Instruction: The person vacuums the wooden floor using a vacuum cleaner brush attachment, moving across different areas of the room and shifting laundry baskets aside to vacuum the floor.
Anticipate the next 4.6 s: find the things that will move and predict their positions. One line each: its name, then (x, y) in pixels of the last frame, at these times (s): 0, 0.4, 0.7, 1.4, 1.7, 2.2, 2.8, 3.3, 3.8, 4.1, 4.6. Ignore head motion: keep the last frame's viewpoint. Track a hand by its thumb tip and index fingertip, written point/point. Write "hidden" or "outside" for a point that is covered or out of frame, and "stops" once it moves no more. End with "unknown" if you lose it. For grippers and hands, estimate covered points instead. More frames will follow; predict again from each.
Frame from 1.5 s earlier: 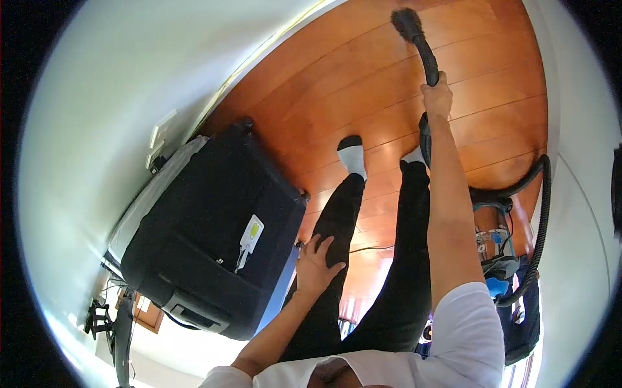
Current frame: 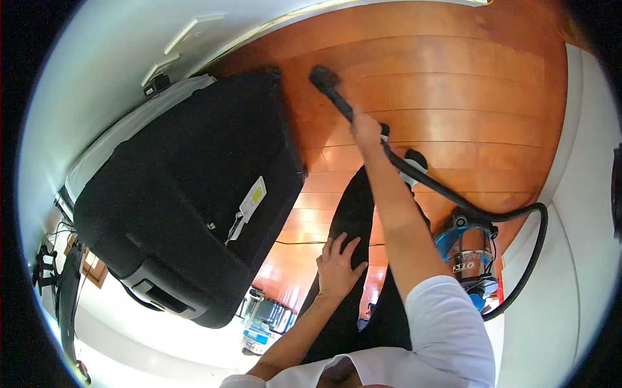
black vacuum hose with brush attachment: (339, 101) (484, 119) (393, 116) (368, 143) (410, 136) (387, 150) (378, 180) (340, 189) (336, 179) (314, 158) (308, 117)
left hand: (364, 264)/(357, 237) (367, 274)/(360, 249) (357, 279)/(351, 256) (321, 280)/(322, 262) (320, 282)/(322, 266) (318, 280)/(319, 264) (314, 278)/(317, 264) (316, 278)/(319, 265) (316, 277)/(318, 263) (315, 276)/(317, 261) (313, 275)/(313, 260)
right hand: (356, 122)/(358, 114) (463, 134)/(471, 132) (394, 141)/(402, 134) (371, 164)/(378, 155) (398, 153)/(408, 149) (379, 173)/(389, 168) (378, 203)/(385, 196) (349, 206)/(349, 196) (350, 194)/(350, 189) (327, 171)/(327, 164) (320, 130)/(321, 126)

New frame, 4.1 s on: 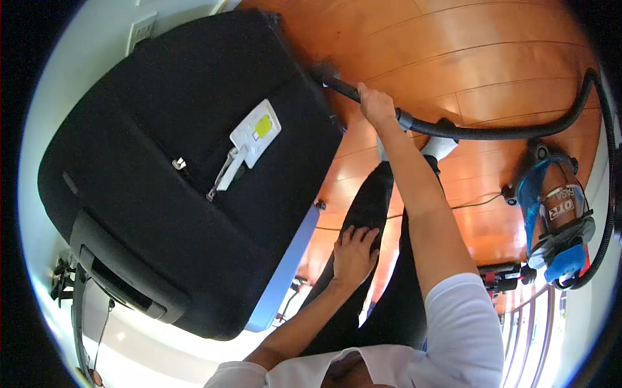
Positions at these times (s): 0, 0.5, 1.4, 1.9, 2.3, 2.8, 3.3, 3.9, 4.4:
black vacuum hose with brush attachment: (345, 89) (322, 37) (403, 96) (478, 123) (523, 125) (529, 137) (506, 104) (522, 107) (530, 126)
left hand: (376, 252)/(375, 229) (372, 251)/(369, 228) (374, 253)/(373, 232) (381, 251)/(382, 231) (387, 249)/(394, 229) (385, 246)/(391, 226) (385, 246)/(390, 226) (383, 242)/(388, 223) (380, 242)/(388, 223)
right hand: (366, 103)/(364, 94) (341, 47)/(340, 44) (419, 125)/(424, 111) (468, 154)/(478, 151) (505, 140)/(509, 141) (513, 147)/(519, 149) (486, 115)/(495, 121) (502, 101)/(504, 106) (514, 119)/(514, 125)

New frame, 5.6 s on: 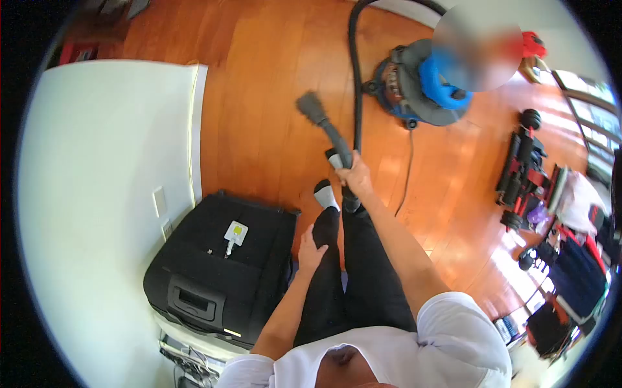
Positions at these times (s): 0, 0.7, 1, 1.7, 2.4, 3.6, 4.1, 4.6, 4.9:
black vacuum hose with brush attachment: (333, 136) outside (559, 262) hidden hidden hidden hidden (594, 117) (579, 111)
left hand: (325, 247)/(310, 224) (370, 270)/(354, 243) (406, 263)/(398, 254) unknown
right hand: (339, 170)/(347, 156) outside/(418, 387) outside/(521, 377) unknown

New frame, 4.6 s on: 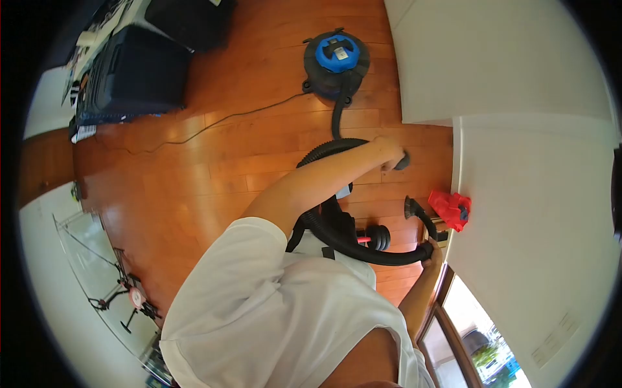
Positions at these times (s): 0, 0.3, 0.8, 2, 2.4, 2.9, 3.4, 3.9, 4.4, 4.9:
black vacuum hose with brush attachment: (428, 223) (411, 194) (278, 114) (197, 132) (197, 137) (190, 189) (192, 217) (174, 225) (162, 236) (158, 245)
blue and grey canister vacuum cleaner: (336, 63) (336, 63) (336, 63) (332, 61) (326, 67) (314, 82) (313, 97) (295, 117) (254, 137) (236, 143)
left hand: (379, 168)/(396, 159) (318, 150)/(320, 149) (252, 116)/(269, 123) (213, 141)/(213, 151) (214, 151)/(211, 162) (201, 203)/(203, 208) (202, 229)/(204, 233) (181, 234)/(183, 238) (165, 244)/(170, 247) (161, 256)/(164, 257)
right hand: (429, 237)/(428, 239) (405, 203)/(405, 204) (257, 161)/(273, 139) (333, 47)/(334, 46) (329, 52)/(327, 49) (310, 68)/(312, 63) (310, 100)/(306, 92) (285, 121)/(286, 112) (243, 142)/(238, 135) (224, 149)/(220, 143)

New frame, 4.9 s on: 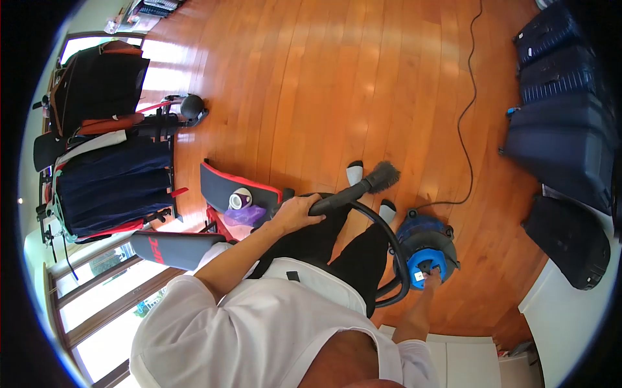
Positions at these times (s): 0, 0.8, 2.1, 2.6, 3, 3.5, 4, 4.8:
black vacuum hose with brush attachment: (346, 196) (271, 69) outside outside outside outside outside hidden
blue and grey canister vacuum cleaner: (426, 250) (419, 158) (401, 55) (398, 37) (397, 8) outside outside outside
left hand: (324, 218)/(320, 201) (257, 95)/(252, 92) outside outside outside outside outside unknown
right hand: (423, 274)/(431, 269) (412, 148)/(420, 145) (380, 6)/(382, 6) outside outside outside outside outside

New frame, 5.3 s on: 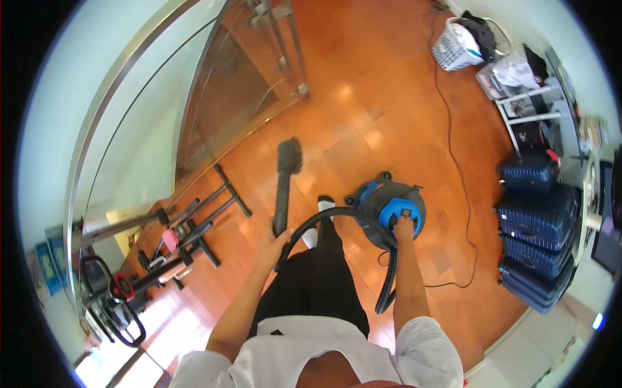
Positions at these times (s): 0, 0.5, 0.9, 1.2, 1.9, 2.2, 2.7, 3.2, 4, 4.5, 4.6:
black vacuum hose with brush attachment: (283, 194) (327, 148) (299, 149) (293, 139) (309, 130) (309, 128) (299, 127) (304, 129) (290, 133) (278, 150) (272, 140)
left hand: (291, 228)/(281, 219) (328, 183)/(317, 169) (304, 172)/(300, 167) (290, 140)/(297, 146) (307, 135)/(311, 129) (311, 132)/(313, 126) (303, 129)/(304, 125) (306, 131)/(307, 129) (292, 133)/(293, 132) (280, 150)/(280, 148) (275, 141)/(276, 137)
right hand: (395, 224)/(400, 218) (315, 153)/(322, 152) (291, 159)/(296, 160) (289, 158)/(298, 152) (312, 143)/(314, 137) (315, 144)/(319, 137) (305, 145)/(307, 135) (314, 147)/(315, 138) (299, 148)/(300, 138) (289, 158)/(288, 150) (283, 150)/(283, 143)

